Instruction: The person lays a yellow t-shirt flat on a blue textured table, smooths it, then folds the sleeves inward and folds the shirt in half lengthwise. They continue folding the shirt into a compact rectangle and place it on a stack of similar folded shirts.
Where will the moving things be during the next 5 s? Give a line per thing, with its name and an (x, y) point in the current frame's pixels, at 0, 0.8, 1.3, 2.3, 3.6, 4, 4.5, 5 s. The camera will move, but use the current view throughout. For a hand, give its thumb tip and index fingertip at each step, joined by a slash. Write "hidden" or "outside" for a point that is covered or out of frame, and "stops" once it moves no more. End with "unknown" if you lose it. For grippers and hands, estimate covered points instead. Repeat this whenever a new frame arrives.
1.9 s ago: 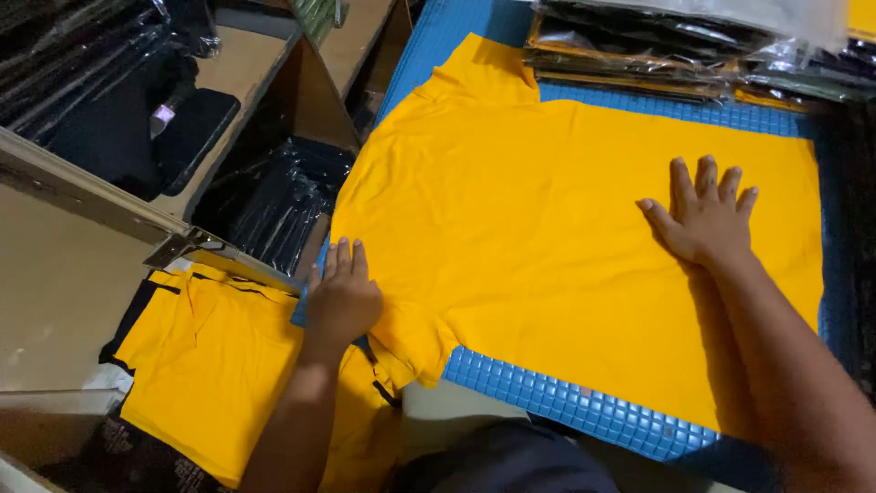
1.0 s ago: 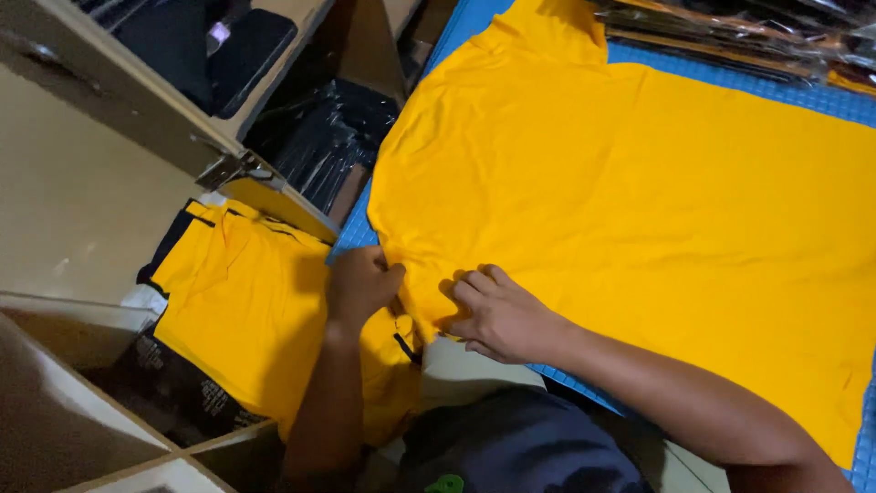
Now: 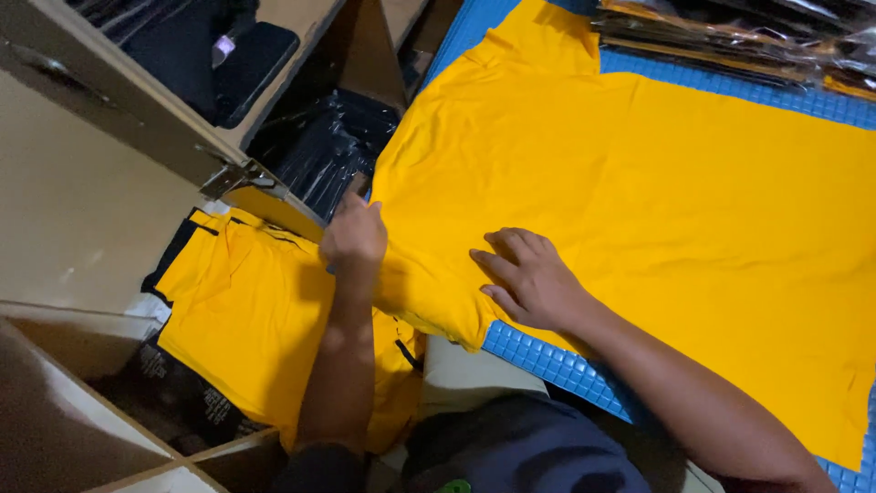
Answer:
left hand: (379, 209)/(359, 210) (492, 263)/(483, 204) (611, 228)/(618, 174) (660, 161)/(658, 116) (512, 125)/(484, 91) (501, 118)/(460, 87) (491, 117)/(491, 80) (500, 111)/(487, 76)
right hand: (484, 287)/(477, 258) (733, 336)/(798, 279) (676, 265)/(735, 218) (754, 156)/(806, 126) (499, 93)/(498, 61) (513, 69)/(523, 33) (489, 123)/(511, 91) (585, 160)/(624, 122)

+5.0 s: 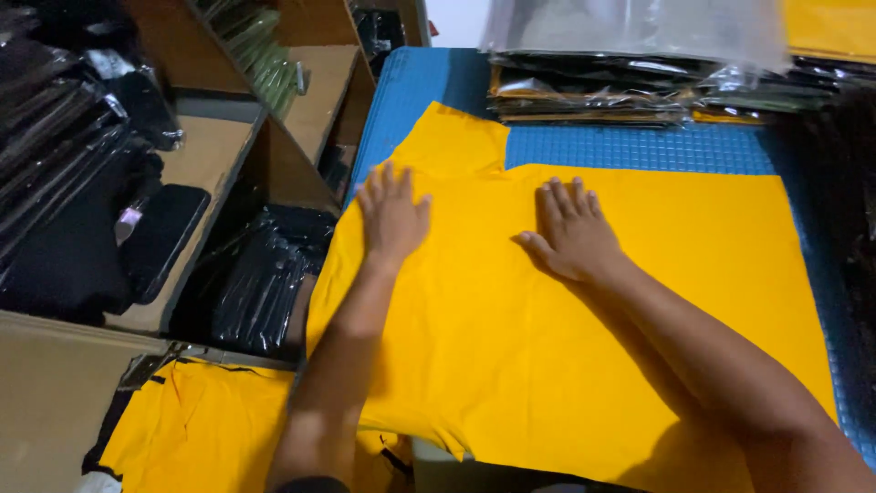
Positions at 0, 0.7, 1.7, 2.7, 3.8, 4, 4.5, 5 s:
left hand: (427, 201)/(407, 171) (441, 179)/(412, 155) (447, 213)/(422, 184) (417, 279)/(362, 253) (416, 184)/(391, 157) (386, 179)/(368, 157) (421, 191)/(411, 162) (470, 286)/(456, 241)
right hand: (516, 232)/(542, 188) (623, 197)/(640, 159) (686, 229)/(728, 188) (645, 308)/(683, 245) (672, 316)/(711, 253) stops

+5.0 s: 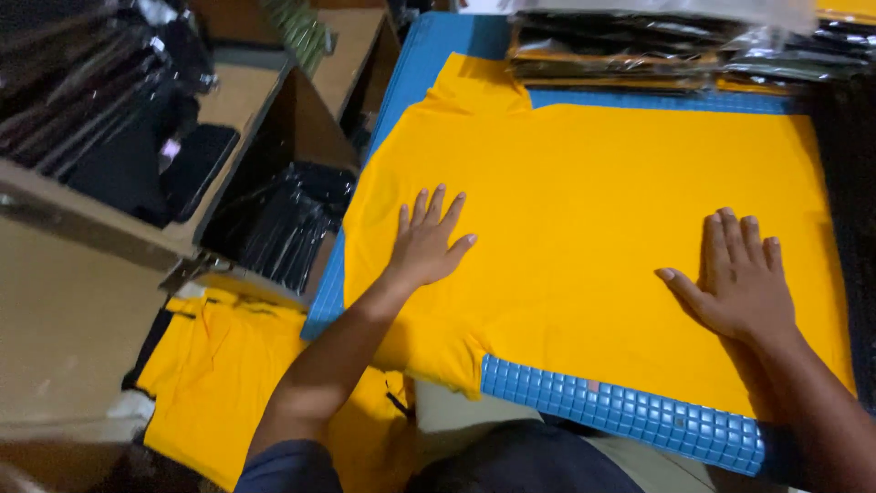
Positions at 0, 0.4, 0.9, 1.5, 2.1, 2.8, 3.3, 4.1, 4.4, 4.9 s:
left hand: (472, 236)/(462, 195) (381, 251)/(364, 212) (404, 292)/(360, 260) (451, 315)/(405, 273) (480, 310)/(475, 265) (464, 323)/(436, 273) (575, 217)/(582, 185) (451, 224)/(447, 195) (482, 320)/(475, 270) (380, 299)/(351, 278)
right hand: (665, 272)/(714, 216) (662, 272)/(706, 230) (461, 292)/(459, 230) (473, 302)/(473, 229) (484, 341)/(497, 265) (733, 378)/(813, 330) (577, 235)/(598, 195) (746, 263)/(789, 220) (649, 359)/(673, 289) (658, 390)/(681, 310)

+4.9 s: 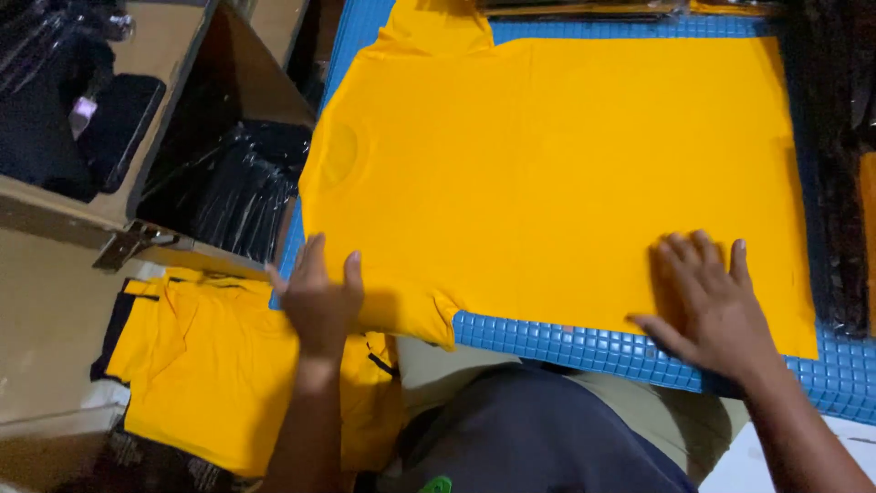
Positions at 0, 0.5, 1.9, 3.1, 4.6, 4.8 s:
yellow t-shirt: (547, 181) (544, 185) (550, 133) (548, 135) (547, 129) (545, 126)
left hand: (353, 256)/(320, 237) (346, 310)/(337, 343) (321, 97)/(356, 109) (389, 72)/(404, 89) (311, 184)/(306, 174) (310, 193)/(306, 180)
right hand: (636, 321)/(658, 242) (693, 344)/(673, 300) (800, 183)/(796, 162) (786, 161)/(821, 125) (612, 217)/(610, 160) (612, 221)/(614, 160)

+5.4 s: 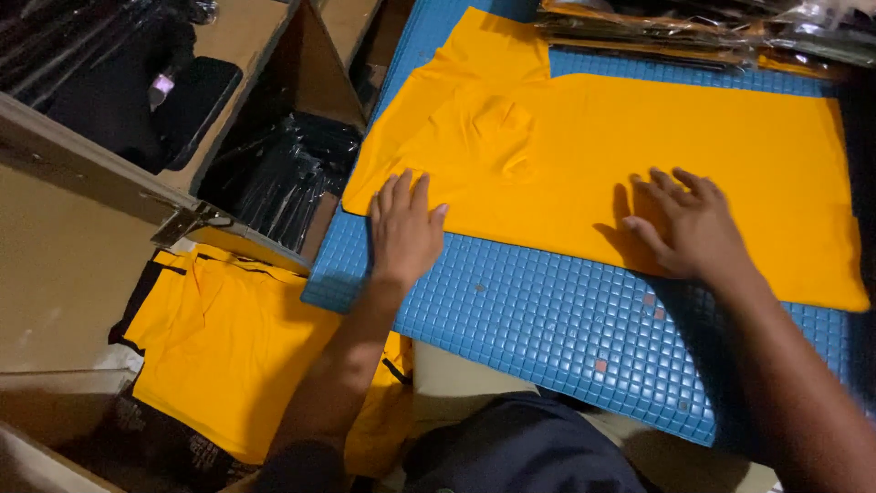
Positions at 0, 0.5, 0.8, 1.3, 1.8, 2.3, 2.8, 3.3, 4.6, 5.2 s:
yellow t-shirt: (595, 167) (595, 167) (595, 167) (595, 167) (595, 167) (595, 167) (598, 204) stops
left hand: (445, 207)/(426, 174) (428, 223)/(375, 185) (420, 243)/(371, 204) (500, 248)/(488, 195) (644, 280)/(643, 245) (628, 274)/(626, 220) (623, 241)/(618, 228) (628, 237)/(624, 223) (644, 296)/(649, 248) (580, 282)/(581, 242)
right hand: (630, 222)/(640, 180) (607, 247)/(621, 184) (598, 281)/(620, 220) (694, 277)/(707, 221) (762, 309)/(809, 275) (759, 321)/(791, 271) (793, 317)/(812, 273) (805, 298)/(815, 280) (712, 301)/(736, 250) (760, 301)/(796, 252)

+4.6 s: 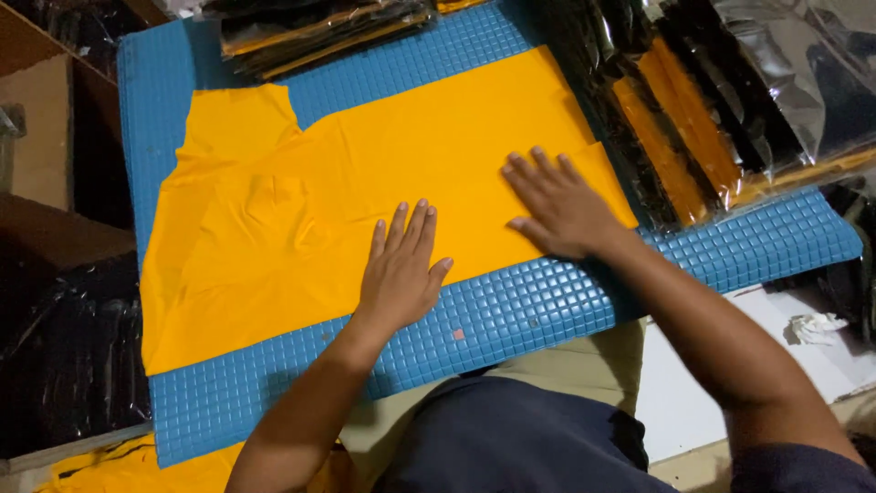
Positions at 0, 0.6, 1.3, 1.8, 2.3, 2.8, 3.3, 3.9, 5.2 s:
yellow t-shirt: (381, 199) (381, 199) (381, 199) (381, 199) (377, 204) (374, 207) (374, 206) (357, 215) (353, 215)
left hand: (449, 257)/(434, 213) (403, 274)/(385, 239) (255, 313)/(232, 276) (232, 315)/(192, 294) (221, 317)/(177, 298) (220, 319)/(176, 300) (211, 325)/(162, 312) (207, 328)/(162, 314) (138, 361)/(143, 363)
right hand: (508, 223)/(503, 172) (540, 202)/(543, 148) (418, 280)/(402, 217) (314, 216)/(296, 175) (272, 213)/(251, 167) (214, 212)/(212, 203) (223, 219)/(202, 178) (201, 232)/(186, 206) (320, 293)/(318, 290)

